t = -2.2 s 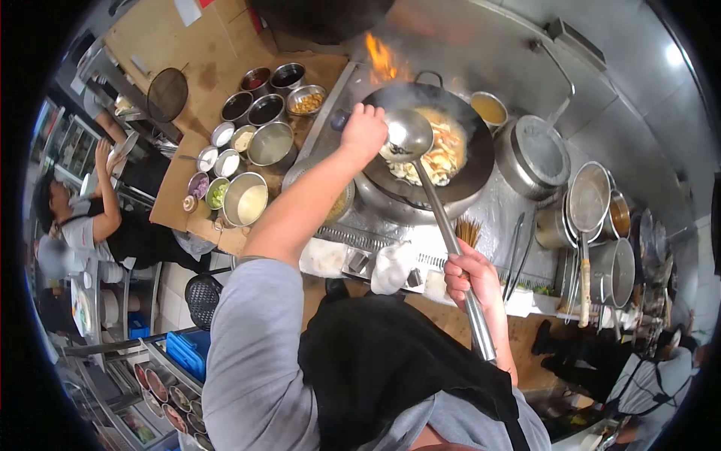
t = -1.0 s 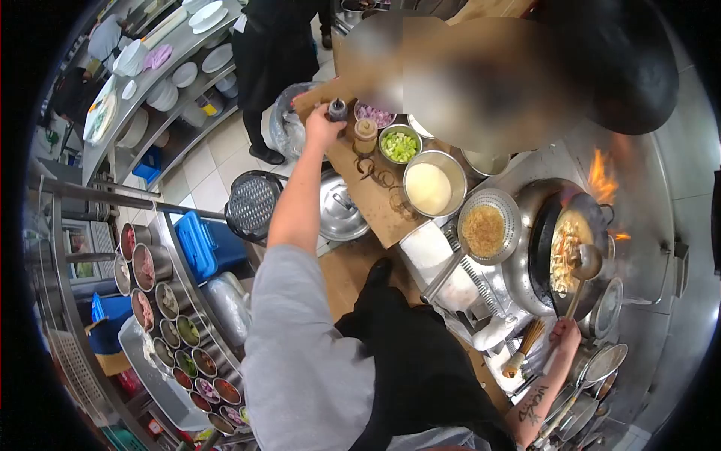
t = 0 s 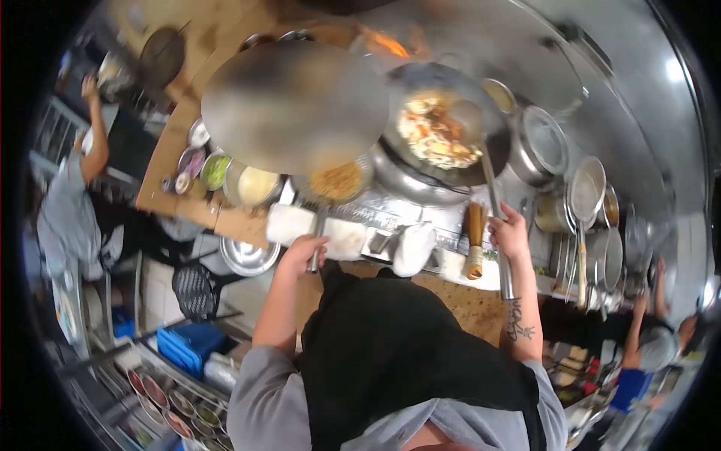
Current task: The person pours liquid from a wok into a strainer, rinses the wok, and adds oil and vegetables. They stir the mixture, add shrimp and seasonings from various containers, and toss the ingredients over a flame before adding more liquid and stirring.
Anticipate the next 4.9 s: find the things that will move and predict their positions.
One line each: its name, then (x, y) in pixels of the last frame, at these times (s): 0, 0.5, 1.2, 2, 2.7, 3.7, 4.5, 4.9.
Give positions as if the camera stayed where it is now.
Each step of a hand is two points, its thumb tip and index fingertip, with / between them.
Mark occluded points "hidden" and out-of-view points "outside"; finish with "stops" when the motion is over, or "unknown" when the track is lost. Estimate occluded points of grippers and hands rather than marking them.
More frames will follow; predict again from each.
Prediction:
long steel ladle: (487, 169) (499, 160) (486, 159) (523, 190) (560, 150) (515, 229) (498, 254) (498, 254)
perforated steel skimmer: (333, 180) (331, 162) (433, 92) (325, 183) (337, 169) stops
fried noodle cake: (335, 182) (324, 148) (426, 122) (441, 120) stops
small steel bowl: hidden hidden hidden hidden hidden outside outside (560, 428)
golden fried food pieces: hidden hidden hidden hidden hidden outside outside (543, 421)
left hand: (327, 239)/(324, 243) (372, 265)/(365, 257) (434, 163)/(420, 152) (343, 258)/(338, 248) (354, 280)/(352, 254) (462, 287)/(466, 279) (513, 387)/(515, 383) (497, 365)/(499, 360)
right hand: (491, 220)/(496, 201) (507, 213)/(517, 191) (519, 228)/(516, 204) (514, 253)/(522, 239) (561, 150)/(567, 150) (504, 271)/(512, 266) outside (528, 428)/(526, 427)

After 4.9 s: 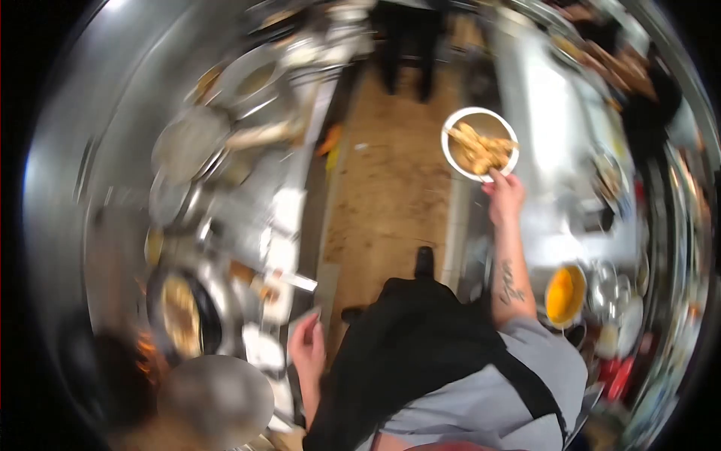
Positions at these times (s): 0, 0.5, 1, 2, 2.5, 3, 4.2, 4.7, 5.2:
long steel ladle: (259, 266) (259, 266) (259, 266) (259, 266) (259, 266) (259, 266) (228, 260) (257, 226) (240, 213)
small steel bowl: (480, 144) (151, 373) (133, 364) (490, 224) (549, 180) (549, 180) hidden hidden hidden
golden fried food pieces: (480, 148) (188, 286) (181, 315) stops
left hand: (317, 325)/(315, 317) (236, 413)/(230, 409) (262, 432)/(258, 430) (300, 344)/(299, 337) (384, 319)/(376, 302) (294, 396)/(246, 414) outside/(260, 448) (199, 360)/(193, 354) (198, 327)/(203, 331)
right hand: (493, 170)/(493, 171) (185, 297)/(191, 296) (148, 317)/(149, 315) (487, 237)/(486, 240) (494, 191)/(484, 192) (290, 346)/(268, 316) (237, 364)/(243, 362) (286, 281)/(271, 263) (270, 287)/(265, 273)

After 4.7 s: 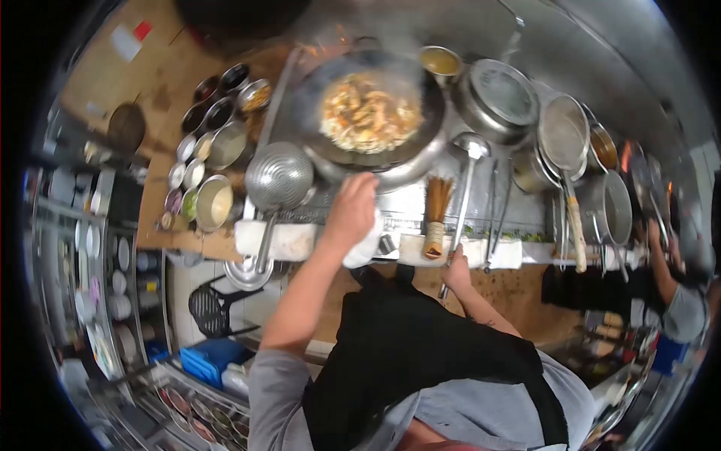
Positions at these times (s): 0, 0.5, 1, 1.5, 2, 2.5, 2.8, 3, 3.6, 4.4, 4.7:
long steel ladle: (466, 192) (485, 179) (421, 154) (433, 112) (448, 120) (510, 132) (458, 132) (423, 142) (445, 115) (431, 116) (437, 108)
left hand: (372, 195)/(376, 182) (391, 164)/(383, 167) (380, 165)/(373, 172) (378, 164)/(370, 170) (381, 167)/(373, 170) (380, 165)/(372, 170) (378, 165)/(372, 170) (373, 173)/(372, 171) (379, 198)/(379, 193) unknown
right hand: (445, 264)/(461, 246) (453, 264)/(463, 253) (439, 247)/(446, 227) (432, 179)/(439, 161) (441, 223)/(447, 209) (483, 203)/(485, 196) (446, 188)/(452, 172) (420, 194)/(416, 184) (439, 202)/(442, 188) (437, 179)/(445, 163) (449, 164)/(455, 149)

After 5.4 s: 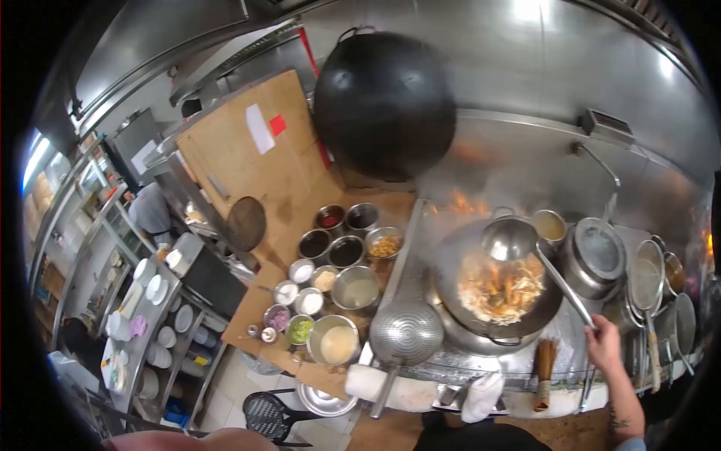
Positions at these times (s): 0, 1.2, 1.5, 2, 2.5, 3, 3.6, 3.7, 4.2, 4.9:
long steel ladle: (546, 265) (429, 381) (426, 381) (418, 398) (429, 419) (497, 345) (621, 304) (622, 297) (611, 256) (606, 265)
left hand: (140, 377)/(108, 328) (86, 332)/(72, 302) (81, 331)/(69, 303) (77, 338)/(67, 312) (75, 358)/(66, 334) (94, 399)/(85, 378) outside (421, 447)/(425, 426) (396, 446)/(394, 441) (420, 427)/(419, 421)
right hand: (589, 330)/(594, 319) (608, 370)/(594, 339) (601, 369)/(592, 344) (590, 371)/(588, 355) (588, 391)/(596, 381) (627, 377)/(632, 382) (606, 342)/(607, 337) (607, 336)/(608, 331) (612, 250)/(617, 253) (613, 272)/(617, 275)

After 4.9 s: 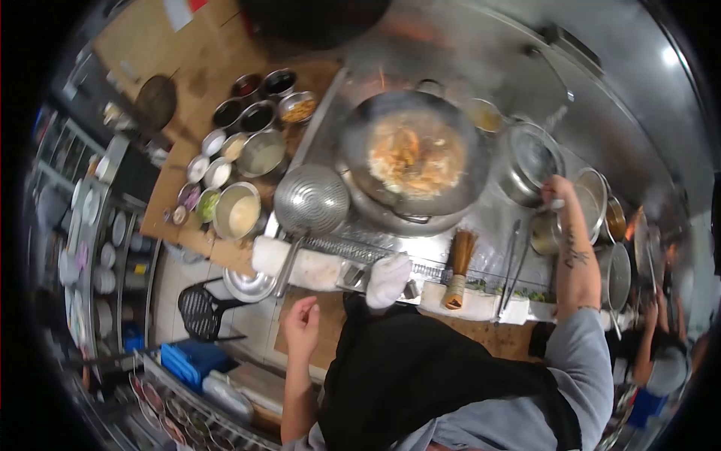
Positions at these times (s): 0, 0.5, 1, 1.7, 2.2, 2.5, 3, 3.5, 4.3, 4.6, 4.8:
long steel ladle: (541, 171) (560, 134) (548, 170) (563, 153) (543, 183) (552, 206) (547, 231) (546, 161) (557, 163) (545, 157) (557, 153)
left hand: (316, 309)/(315, 301) (319, 316)/(317, 309) (319, 313)/(319, 317) (341, 296)/(334, 265) (335, 296)/(333, 295) (337, 299)/(333, 299) (337, 299)/(333, 293) (329, 314)/(322, 298) (326, 316)/(318, 300) (327, 316)/(320, 299) (328, 320)/(321, 305)
right hand: (548, 182)/(552, 186) (565, 151)/(567, 155) (549, 169)/(553, 176) (560, 180)/(558, 185) (555, 196)/(558, 202) (568, 236)/(565, 235) (546, 284)/(545, 268) (549, 170)/(554, 172) (550, 185)/(550, 190) (557, 155)/(560, 158) (564, 151)/(565, 154)

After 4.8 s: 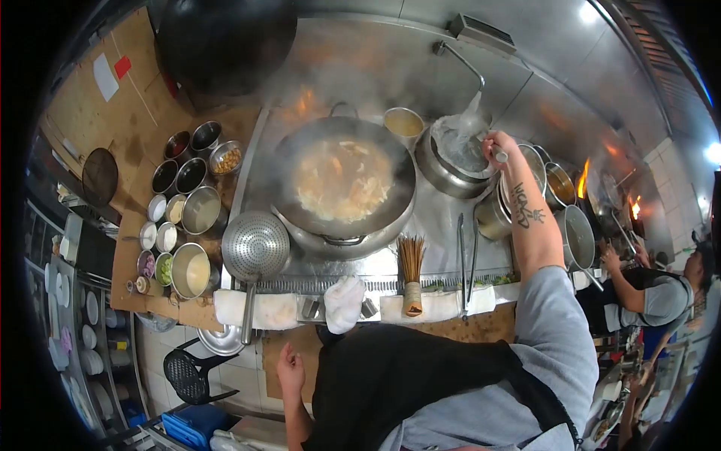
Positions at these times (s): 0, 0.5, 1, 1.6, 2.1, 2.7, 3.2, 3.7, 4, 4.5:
long steel ladle: (482, 139) (494, 183) (438, 261) stops
left hand: (298, 355)/(288, 343) (296, 343)/(290, 329) (302, 321)/(303, 311) (363, 240)/(356, 240) (353, 281)/(353, 260) outside (294, 443)/(295, 442) (280, 429)/(281, 429) (283, 430)/(284, 429) (293, 435)/(293, 435)
right hand: (484, 136)/(486, 138) (478, 244)/(487, 228) (432, 335)/(441, 316) (430, 344)/(442, 327) (424, 332)/(423, 324) (391, 332)/(394, 322) (389, 330)/(392, 318) (390, 331)/(392, 328) stops

